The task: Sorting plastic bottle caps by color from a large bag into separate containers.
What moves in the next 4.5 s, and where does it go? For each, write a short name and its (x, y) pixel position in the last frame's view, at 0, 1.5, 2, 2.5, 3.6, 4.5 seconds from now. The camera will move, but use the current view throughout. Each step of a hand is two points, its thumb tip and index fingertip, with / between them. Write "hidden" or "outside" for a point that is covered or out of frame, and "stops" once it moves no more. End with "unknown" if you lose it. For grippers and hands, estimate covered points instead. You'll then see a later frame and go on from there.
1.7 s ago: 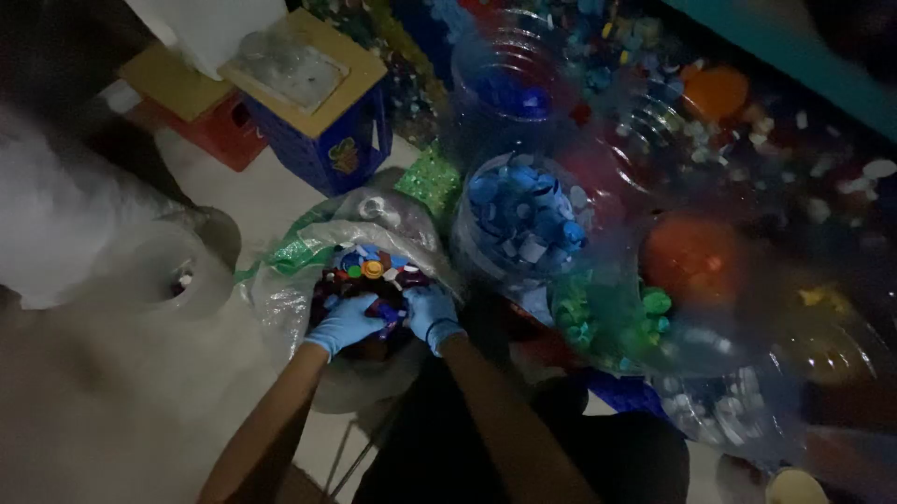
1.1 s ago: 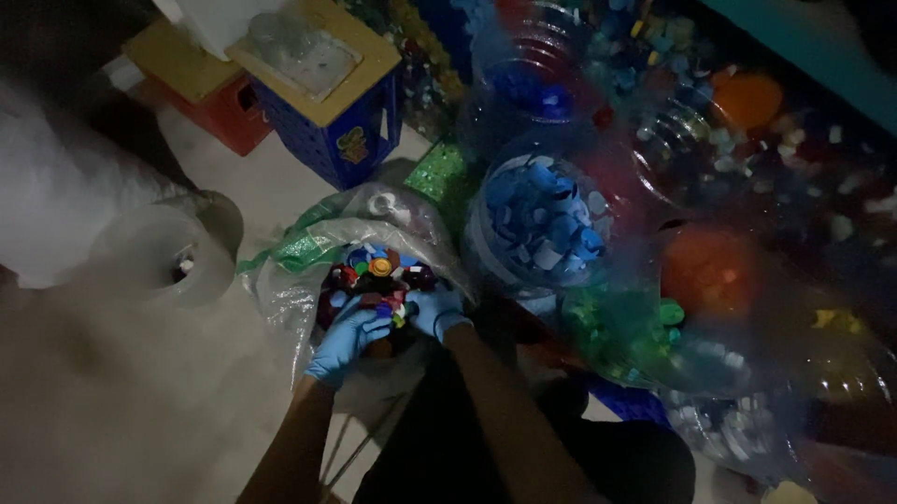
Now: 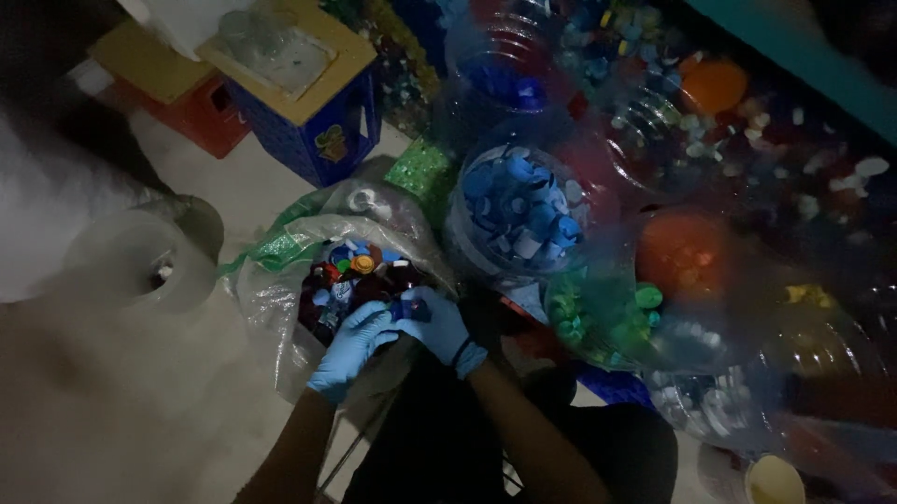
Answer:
green bottle cap: hidden (403, 320) (515, 335) (730, 333) hidden hidden
left hand: (388, 315)/(389, 307) (389, 319)/(407, 314) (494, 342)/(503, 334) (514, 344)/(526, 335) (385, 303)/(378, 305) (491, 69)/(506, 61)
right hand: (394, 324)/(400, 293) (539, 93)/(535, 92) (538, 360)/(545, 319) (710, 336)/(744, 314) (585, 400)/(589, 379) (379, 340)/(369, 332)

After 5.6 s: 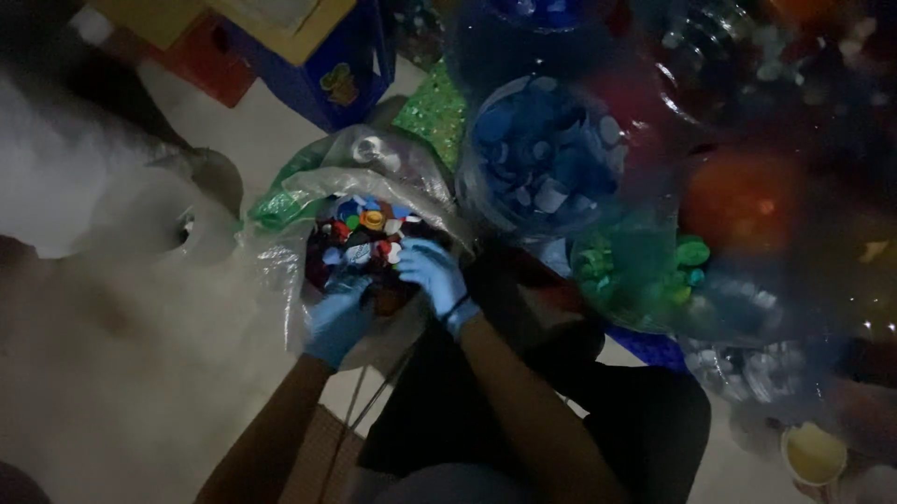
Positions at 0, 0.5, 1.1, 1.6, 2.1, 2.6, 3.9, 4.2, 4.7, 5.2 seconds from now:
left hand: (370, 302)/(372, 282) (376, 283)/(373, 280) (375, 277)/(371, 270) (381, 285)/(372, 254) (373, 268)/(371, 253) (381, 268)/(380, 259) (372, 266)/(373, 253) (369, 264)/(379, 262) (385, 274)/(383, 267) (390, 274)/(391, 268)
right hand: (413, 250)/(406, 241) (386, 287)/(379, 273) (381, 270)/(380, 252) (381, 272)/(383, 255) (386, 277)/(381, 255) (374, 285)/(378, 261) (392, 269)/(393, 244) (388, 279)/(395, 263) (399, 268)/(404, 267) (386, 291)/(385, 262)

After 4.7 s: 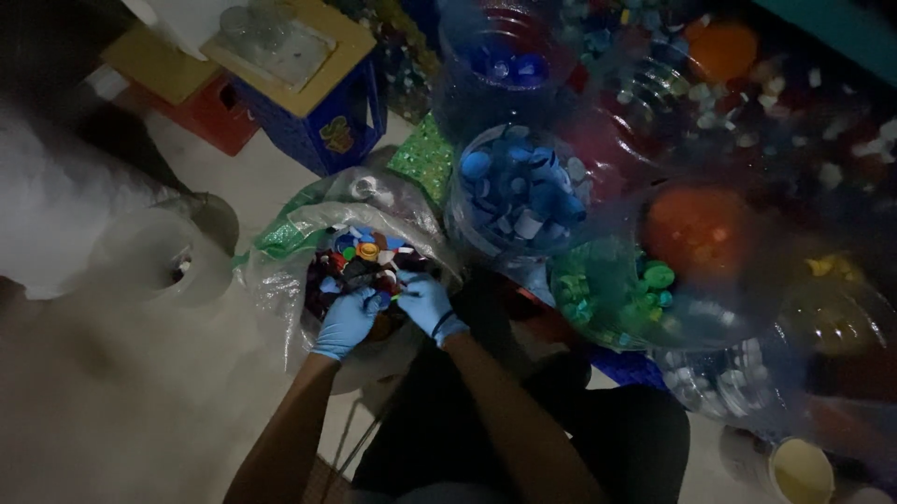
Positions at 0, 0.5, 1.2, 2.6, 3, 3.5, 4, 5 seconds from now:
small bunch of dark blue bottle caps: (383, 298) (390, 300) (387, 297) hidden hidden (404, 293) (427, 174) hidden
left hand: (381, 298)/(378, 292) (386, 297)/(386, 293) (389, 309)/(385, 285) (392, 310)/(390, 299) (362, 286)/(369, 271) (399, 285)/(399, 277) (437, 143)/(439, 156) (410, 302)/(413, 284)
right hand: (394, 293)/(399, 292) (381, 315)/(380, 287) (397, 287)/(397, 284) (383, 296)/(382, 290) (399, 281)/(395, 276) (391, 293)/(394, 282) (399, 280)/(395, 274) (420, 275)/(422, 269)

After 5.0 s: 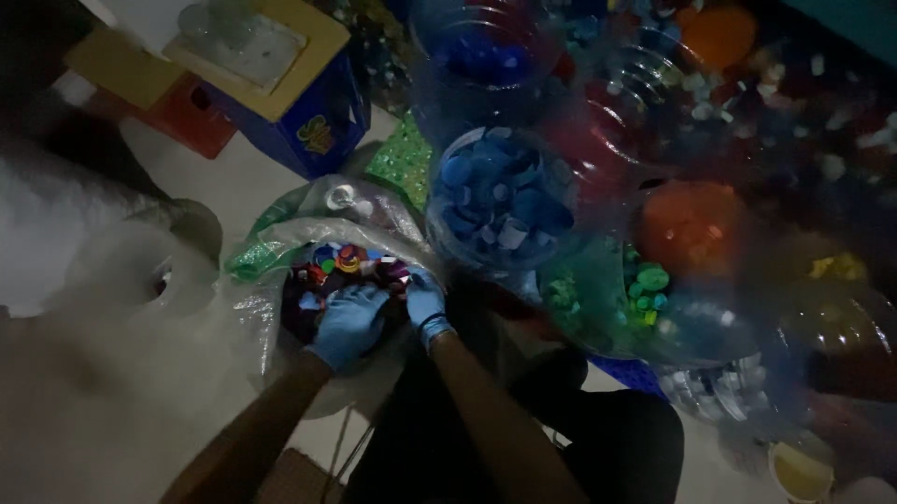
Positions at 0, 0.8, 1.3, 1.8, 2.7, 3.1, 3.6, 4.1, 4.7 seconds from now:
dark blue bottle cap: hidden hidden hidden hidden hidden (368, 304) (383, 290) hidden hidden
left hand: (389, 319)/(391, 299) (378, 314)/(371, 294) (354, 291)/(358, 282) (350, 287)/(350, 282) (366, 298)/(363, 289) (368, 311)/(369, 297) (362, 300)/(357, 290) (404, 174)/(402, 178) (449, 108)/(454, 118)
right hand: (405, 281)/(406, 275) (383, 281)/(395, 286) (369, 289)/(368, 295) (370, 296)/(357, 290) (364, 307)/(360, 295) (359, 314)/(361, 289) (375, 300)/(379, 275) (384, 308)/(389, 283) (382, 299)/(384, 280)

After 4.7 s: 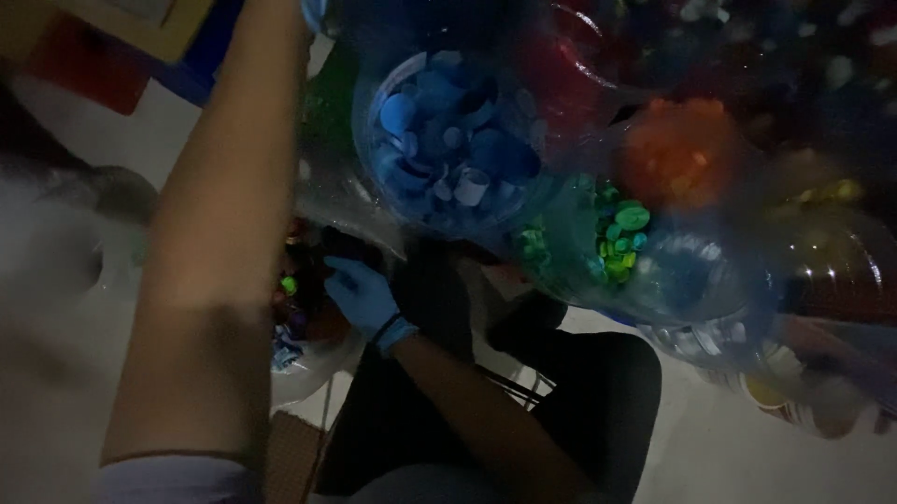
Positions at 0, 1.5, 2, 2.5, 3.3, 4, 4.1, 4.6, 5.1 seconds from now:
left hand: (355, 44)/(366, 57) (257, 309)/(253, 283) (272, 297)/(266, 274) (272, 299)/(269, 278) (301, 290)/(295, 257) (300, 261)/(313, 255) (299, 257)/(313, 252) (289, 249)/(315, 245) (313, 281)/(310, 246)
right hand: (327, 279)/(328, 255) (331, 307)/(329, 278) (327, 297)/(316, 271) (325, 296)/(326, 280) (326, 291)/(324, 271) (337, 267)/(328, 242) (335, 265)/(328, 240) (309, 287)/(305, 262) (321, 276)/(313, 263)

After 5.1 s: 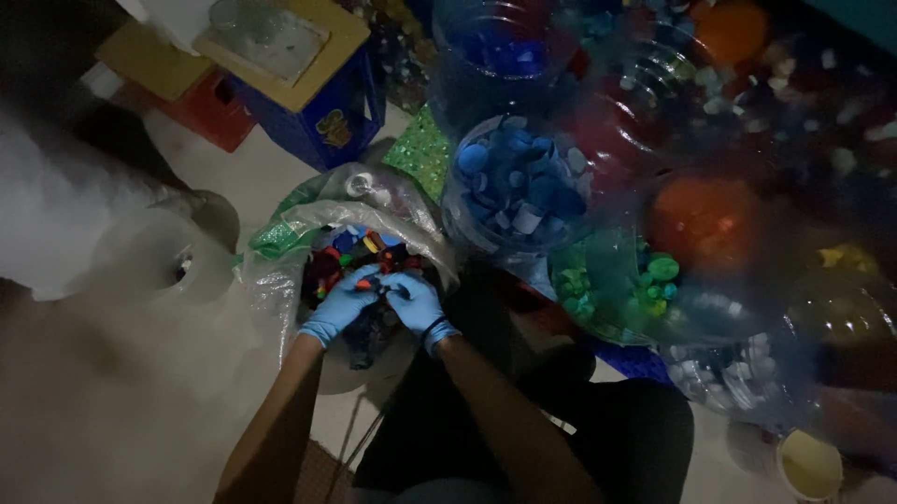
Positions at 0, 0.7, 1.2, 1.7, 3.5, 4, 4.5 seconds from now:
orange bottle cap: (364, 284) (386, 296) (392, 288) hidden hidden (837, 180) hidden
left hand: (380, 292)/(382, 263) (389, 311)/(394, 264) (378, 293)/(383, 277) (383, 282)/(389, 286) (391, 274)/(407, 272) unknown
right hand: (388, 290)/(383, 277) (379, 307)/(383, 288) (380, 296)/(392, 278) (385, 298)/(400, 290) (568, 278)/(563, 269) (826, 180)/(835, 172) (849, 200)/(850, 178)

